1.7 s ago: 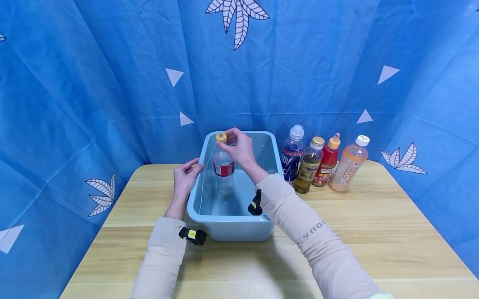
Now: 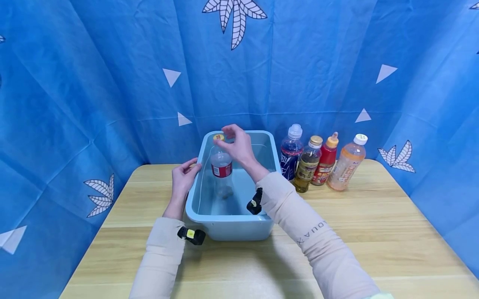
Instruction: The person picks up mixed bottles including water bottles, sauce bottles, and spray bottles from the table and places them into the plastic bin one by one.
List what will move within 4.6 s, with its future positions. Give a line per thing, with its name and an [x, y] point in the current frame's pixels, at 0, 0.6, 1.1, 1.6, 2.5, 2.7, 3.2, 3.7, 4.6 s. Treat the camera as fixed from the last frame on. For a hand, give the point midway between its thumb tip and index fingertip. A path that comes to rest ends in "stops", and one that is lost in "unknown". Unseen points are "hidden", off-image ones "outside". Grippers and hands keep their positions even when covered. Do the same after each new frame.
right hand: [215, 135] [219, 124] [224, 121] [239, 125] [280, 131] [286, 134] [299, 137] [308, 136] [312, 139]

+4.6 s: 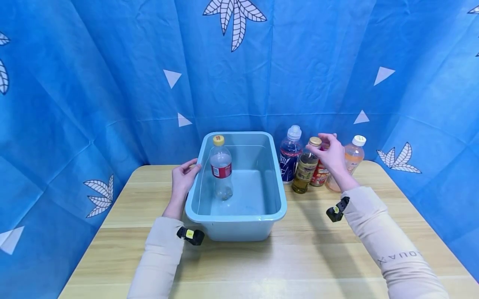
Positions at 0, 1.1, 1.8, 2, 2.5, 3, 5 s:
right hand: [311, 140] [310, 143] [311, 144] [311, 145] [312, 145] [313, 140] [300, 100]

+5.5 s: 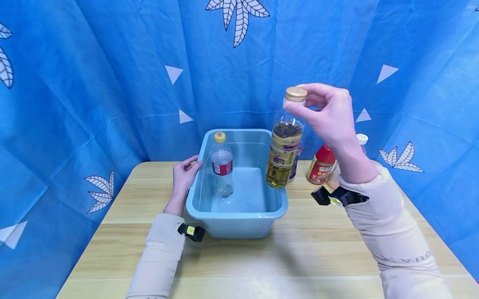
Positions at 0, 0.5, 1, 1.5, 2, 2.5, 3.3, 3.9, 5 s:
yellow-green liquid bottle with gold cap: [284, 142] [268, 143] [254, 148] [245, 157] [237, 166] [231, 175] [223, 182] [222, 185] [220, 188]
right hand: [287, 96] [267, 98] [250, 107] [239, 118] [230, 131] [223, 143] [214, 156] [212, 160] [210, 164]

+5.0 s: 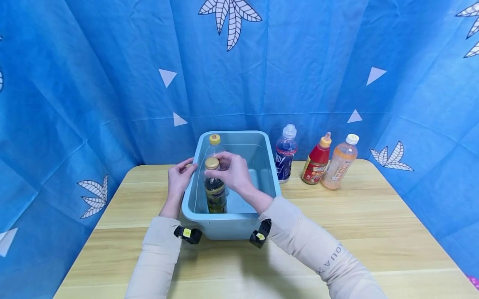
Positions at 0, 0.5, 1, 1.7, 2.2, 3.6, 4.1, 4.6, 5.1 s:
right hand: [205, 166] [203, 169] [203, 172] [204, 171] [208, 167] [256, 160] [276, 156] [286, 149] [290, 139]

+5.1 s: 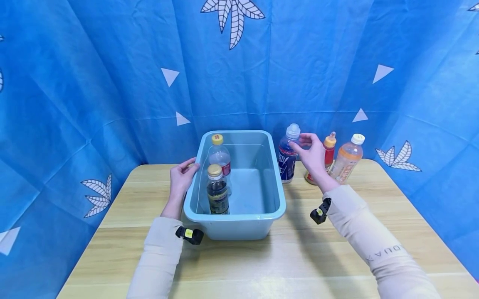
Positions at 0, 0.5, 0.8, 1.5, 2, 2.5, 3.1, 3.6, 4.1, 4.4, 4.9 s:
sports drink bottle with dark blue label: [287, 154] [287, 154] [286, 153] [286, 153] [285, 152] [287, 152] [291, 142] [291, 130] [287, 116] [284, 109] [275, 106]
right hand: [293, 139] [293, 133] [292, 132] [290, 131] [288, 131] [291, 128] [296, 115] [296, 100] [293, 84] [290, 76] [279, 71]

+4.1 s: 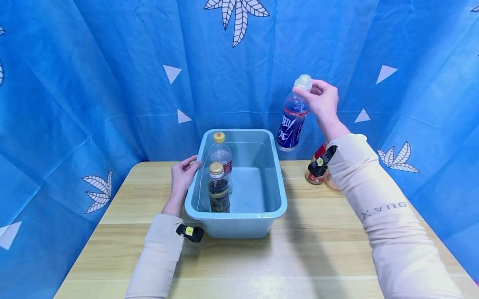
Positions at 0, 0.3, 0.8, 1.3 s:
sports drink bottle with dark blue label: [293, 115] [292, 108] [282, 104] [268, 106]
right hand: [297, 83] [295, 75] [283, 70] [270, 73]

